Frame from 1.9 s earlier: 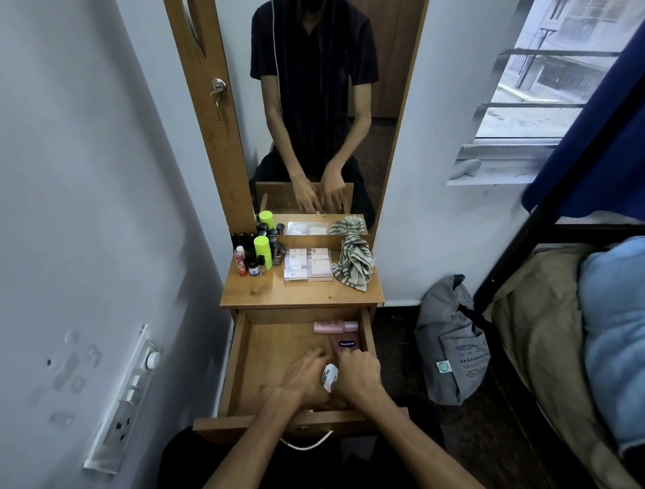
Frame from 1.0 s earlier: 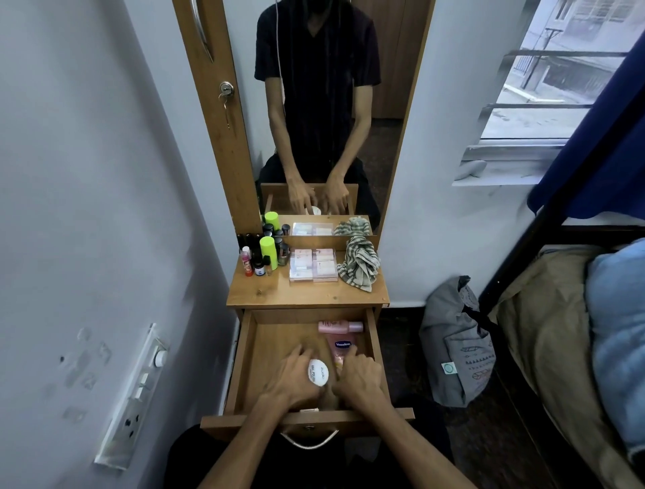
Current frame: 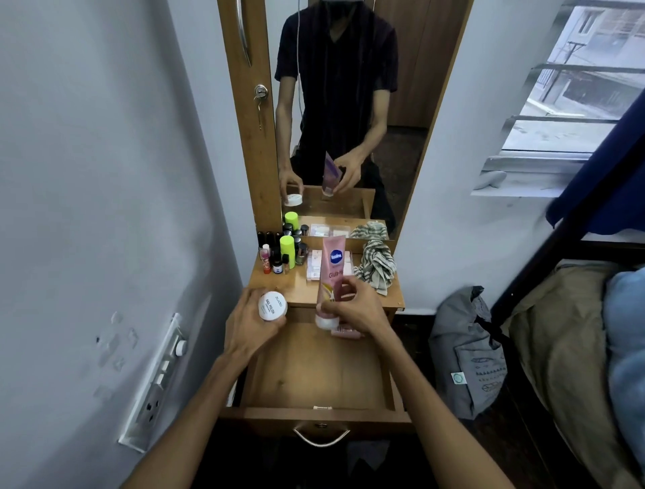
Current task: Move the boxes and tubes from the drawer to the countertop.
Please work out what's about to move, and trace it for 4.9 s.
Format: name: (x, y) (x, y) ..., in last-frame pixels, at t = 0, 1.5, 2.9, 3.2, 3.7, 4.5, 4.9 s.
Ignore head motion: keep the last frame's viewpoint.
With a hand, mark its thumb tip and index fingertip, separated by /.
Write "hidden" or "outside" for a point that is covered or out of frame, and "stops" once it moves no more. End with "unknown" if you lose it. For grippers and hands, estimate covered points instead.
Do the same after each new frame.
small round white jar: (272, 305) (267, 283) stops
pink Vaseline lotion tube: (331, 281) (292, 253) stops
small pink bottle: (347, 332) hidden (321, 280) (315, 274) stops
left hand: (285, 318)/(269, 296) (264, 301)/(257, 298) (285, 351)/(290, 343) (280, 357)/(285, 345) (278, 359)/(285, 346) (276, 361)/(283, 349) (276, 369)/(281, 362)
right hand: (320, 308)/(332, 287) (328, 298)/(327, 297) (323, 273)/(329, 275) (312, 267)/(321, 271) (305, 267)/(319, 262) (342, 319)/(340, 320) (356, 361)/(352, 361)

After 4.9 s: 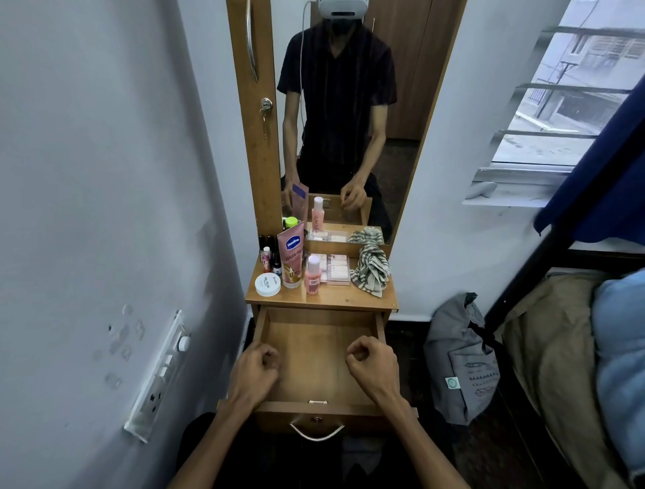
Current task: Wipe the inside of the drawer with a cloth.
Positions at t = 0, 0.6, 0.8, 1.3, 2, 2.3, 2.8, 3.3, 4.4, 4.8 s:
green and white striped cloth: (371, 270) (372, 268) (368, 267) (379, 292) (345, 346) (351, 329) (278, 331) (270, 391) (335, 369) (326, 378)
left hand: (275, 365)/(280, 359) (271, 387)/(281, 378) (266, 389)/(280, 380) (274, 378)/(282, 376) (263, 355)/(261, 333) (257, 356)/(261, 336) (257, 350)/(259, 336) (256, 352)/(258, 338) (257, 356)/(260, 342) (258, 356)/(261, 343)
right hand: (352, 358)/(348, 358) (367, 271)/(390, 265) (366, 273)/(382, 267) (389, 293)/(386, 287) (343, 361)/(356, 344) (347, 345)/(358, 333) (279, 343)/(279, 327) (274, 396)/(261, 393) (344, 370)/(346, 362) (327, 378)/(334, 377)

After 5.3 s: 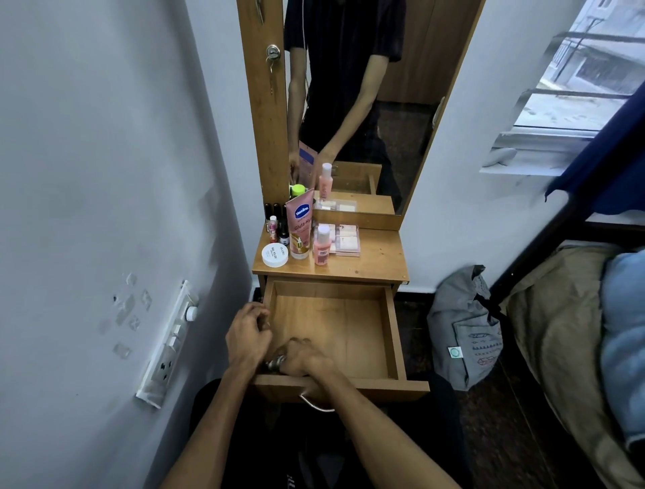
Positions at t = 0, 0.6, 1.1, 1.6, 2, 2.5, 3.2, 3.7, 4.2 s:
green and white striped cloth: (277, 361) (345, 386) (270, 287) (259, 371) (303, 357) (264, 291) (339, 301) (373, 304) (405, 354)
left hand: (265, 327)/(270, 314) (264, 324)/(270, 315) (240, 324)/(247, 309) (224, 319)/(235, 306) (257, 319)/(259, 311) (265, 323)/(265, 322) (264, 328)/(267, 322) (272, 334)/(272, 319) (270, 335)/(270, 322)
right hand: (274, 362)/(281, 367) (331, 362)/(336, 366) (271, 302)/(273, 280) (252, 357)/(257, 370) (283, 329)/(294, 334) (264, 303)/(267, 282) (353, 295)/(354, 300) (385, 299)/(388, 303) (412, 337)/(425, 347)

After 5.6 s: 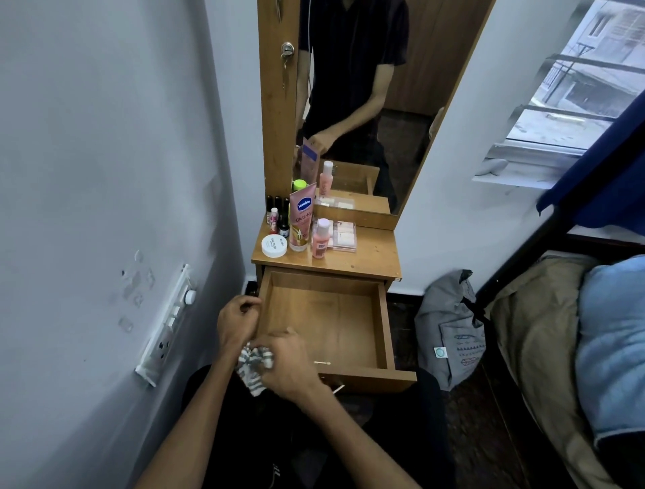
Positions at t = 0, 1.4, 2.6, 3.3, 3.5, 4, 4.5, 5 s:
green and white striped cloth: (254, 366) (313, 321) (287, 345) (307, 408) (317, 368) (347, 312) (378, 271) (384, 223)
left hand: (253, 311)/(263, 304) (265, 313)/(268, 306) (258, 313)/(267, 306) (263, 317)/(270, 311) (265, 317)/(271, 311) (270, 323)/(272, 317) stops
right hand: (257, 364)/(255, 359) (318, 322)/(317, 303) (284, 341)/(273, 332) (295, 390)/(289, 380) (314, 349)/(313, 340) (347, 307)/(356, 296) (380, 270)/(389, 267) (381, 236)/(397, 223)

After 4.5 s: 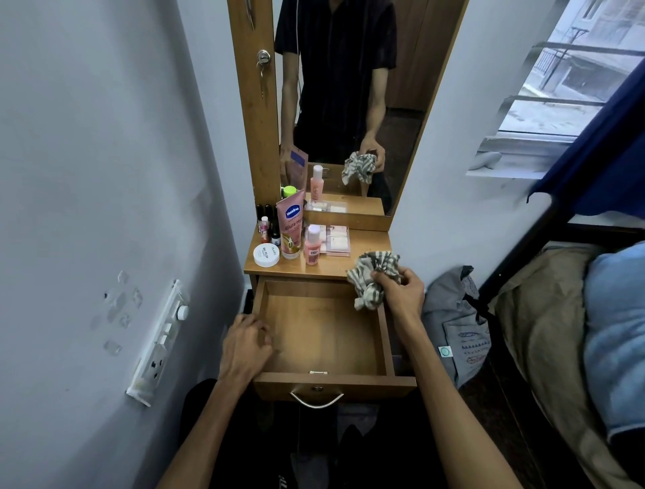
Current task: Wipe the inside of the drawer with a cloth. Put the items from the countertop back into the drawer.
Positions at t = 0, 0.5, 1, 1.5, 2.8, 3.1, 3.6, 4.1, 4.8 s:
green and white striped cloth: (371, 276) (377, 226) (369, 234) (367, 235) (373, 244) stops
left hand: (267, 335)/(268, 330) (266, 336)/(268, 333) (267, 336)/(268, 332) (268, 335)/(268, 332) (261, 356)/(266, 349) (266, 361)/(269, 357) (273, 381)/(265, 370) (262, 394)/(257, 381) (250, 383)/(246, 380)
right hand: (373, 275)/(383, 271) (374, 240)/(390, 225) (370, 250)/(370, 241) (364, 258)/(368, 238) (340, 363)/(343, 374) (336, 371)/(343, 379) (341, 381)/(345, 374) (362, 392)/(362, 382) (376, 389)/(381, 385)

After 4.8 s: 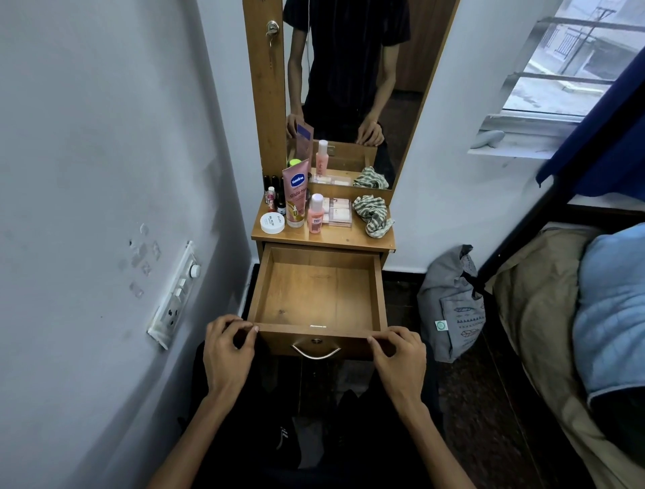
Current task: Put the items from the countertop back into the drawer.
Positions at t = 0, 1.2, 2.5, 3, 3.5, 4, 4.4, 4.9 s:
pink Vaseline lotion tube: (295, 194) (295, 194) (285, 197) (321, 276) (352, 275) (356, 281) (357, 279) hidden
left hand: (256, 332)/(252, 329) (263, 290)/(263, 287) (271, 173)/(265, 175) (307, 250)/(307, 254) (351, 285)/(347, 287) (346, 289)/(359, 295) (348, 284)/(360, 286) (316, 215)/(299, 204)
right hand: (370, 342)/(374, 339) (362, 318)/(361, 312) (343, 244)/(342, 240) (312, 299)/(332, 268) (346, 289)/(369, 276) (353, 299)/(361, 285) (352, 294)/(353, 286) (346, 275)/(349, 270)

